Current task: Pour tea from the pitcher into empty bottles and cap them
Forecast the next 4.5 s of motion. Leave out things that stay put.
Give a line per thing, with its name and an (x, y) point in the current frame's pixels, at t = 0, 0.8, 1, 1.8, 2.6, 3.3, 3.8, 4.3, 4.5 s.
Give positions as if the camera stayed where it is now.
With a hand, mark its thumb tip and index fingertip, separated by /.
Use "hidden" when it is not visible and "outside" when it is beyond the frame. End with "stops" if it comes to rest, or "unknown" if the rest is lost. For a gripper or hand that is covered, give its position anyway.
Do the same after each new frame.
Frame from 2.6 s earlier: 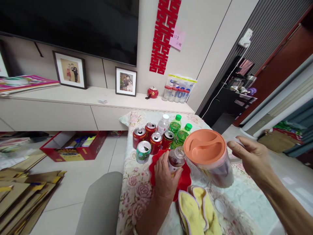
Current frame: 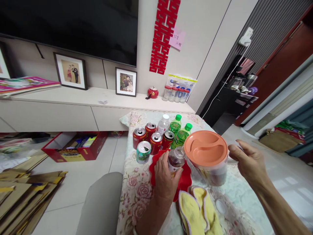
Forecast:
clear pitcher with orange lid: (208, 157) (212, 156) (213, 156) (222, 157) stops
white bottle cap: (221, 206) (221, 206) (221, 206) (221, 206) (221, 207) (191, 157) (185, 153) stops
right hand: (227, 146)/(236, 156) (235, 150)/(242, 164) (234, 152)/(239, 165) (238, 179)/(236, 175) (220, 211)/(221, 204) (196, 160)/(191, 154) (184, 156)/(179, 147) (182, 155)/(174, 145) (180, 155)/(175, 146)

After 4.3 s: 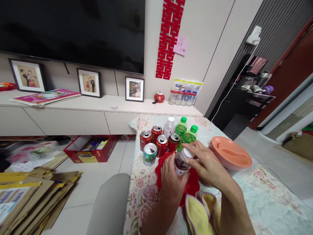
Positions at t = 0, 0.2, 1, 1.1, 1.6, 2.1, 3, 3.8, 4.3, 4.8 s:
right hand: (187, 156)/(178, 146) (185, 156)/(179, 147) (186, 158)/(182, 141) (189, 157)/(180, 142) (190, 156)/(179, 144) (190, 156)/(179, 146) (188, 157)/(178, 150) (188, 157)/(182, 145) (190, 158)/(181, 146) (191, 157)/(183, 142)

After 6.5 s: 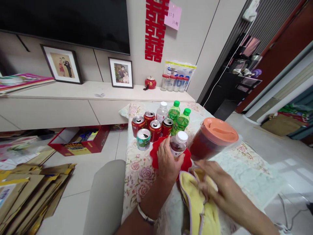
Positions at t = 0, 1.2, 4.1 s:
clear bottle with white label: (178, 146) (172, 142) (177, 144)
white bottle cap: (182, 136) (176, 132) (180, 130)
yellow cloth: (199, 204) (206, 200) (189, 183)
right hand: (199, 183)/(192, 165) (213, 170)/(212, 155) (188, 137)/(179, 134)

